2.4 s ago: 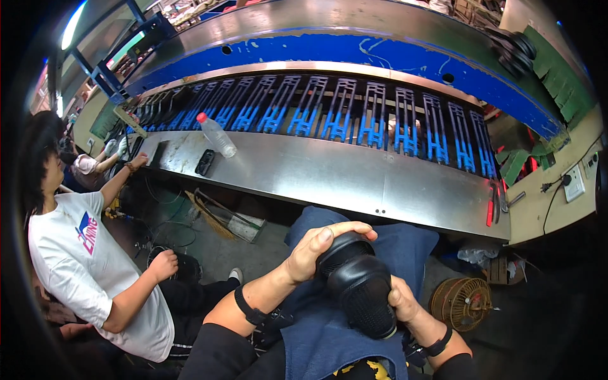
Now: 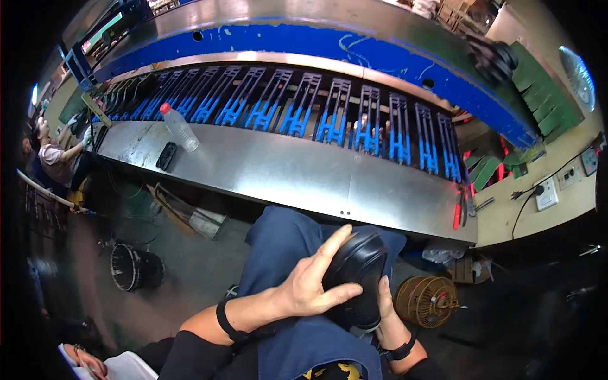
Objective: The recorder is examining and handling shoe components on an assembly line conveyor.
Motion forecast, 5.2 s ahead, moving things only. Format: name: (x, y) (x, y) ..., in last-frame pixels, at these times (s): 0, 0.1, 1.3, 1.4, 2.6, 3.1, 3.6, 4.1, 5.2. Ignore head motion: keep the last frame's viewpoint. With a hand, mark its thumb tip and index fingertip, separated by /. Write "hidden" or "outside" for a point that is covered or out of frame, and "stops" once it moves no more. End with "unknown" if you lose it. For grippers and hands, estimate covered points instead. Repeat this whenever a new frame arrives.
black shoe on a green last: (357, 275) (368, 271) (294, 256) (291, 256) (321, 270) (324, 266) (327, 249) (343, 270) (338, 246)
left hand: (357, 294)/(344, 226) (362, 296)/(352, 230) (281, 232)/(304, 214) (276, 235)/(303, 217) (329, 242)/(316, 191) (336, 236)/(325, 195) (317, 205)/(339, 213) (320, 225)/(335, 224) (329, 287)/(335, 267)
right hand: (390, 274)/(347, 263) (395, 260)/(359, 247) (327, 287)/(335, 256) (331, 277)/(341, 247) (353, 239)/(339, 214) (333, 267)/(350, 219) (339, 295)/(344, 267) (356, 228)/(350, 215) (350, 280)/(351, 264)

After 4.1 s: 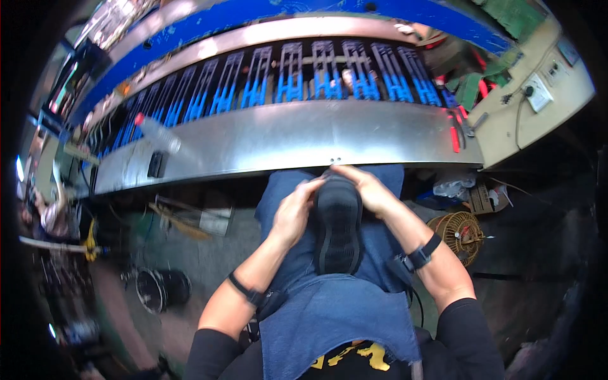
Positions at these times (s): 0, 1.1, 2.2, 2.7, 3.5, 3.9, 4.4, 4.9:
black shoe on a green last: (338, 224) (318, 188) (313, 202) (304, 184) (310, 205) (300, 209) (357, 214) (363, 207)
left hand: (298, 182)/(315, 179) (321, 242)/(322, 219) (316, 240)/(327, 193) (262, 312)/(299, 225) (329, 206)/(303, 163) (298, 200)/(289, 188) (335, 251)/(322, 218) (348, 236)/(358, 195)
right hand: (338, 177)/(329, 166) (342, 229)/(339, 212) (345, 233)/(325, 217) (450, 211)/(397, 144) (318, 190)/(316, 160) (316, 212)/(322, 183) (411, 205)/(391, 207) (419, 197)/(395, 200)

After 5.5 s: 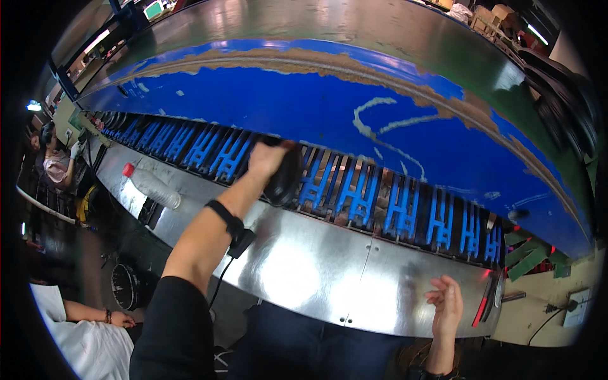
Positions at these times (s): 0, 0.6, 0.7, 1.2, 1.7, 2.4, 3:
black shoe on a green last: (284, 174) (258, 138) stops
left hand: (288, 146)/(271, 143) (226, 317)/(234, 303) (196, 311)/(208, 310) (182, 355)/(196, 360) (178, 316)/(191, 321) (240, 335)/(251, 337) (277, 296)/(283, 300)
right hand: (453, 285)/(443, 275) (385, 343)/(377, 329) (370, 350)/(363, 338) (366, 355)/(361, 344) (361, 354)/(355, 340) (396, 349)/(391, 337) (440, 290)/(440, 279)

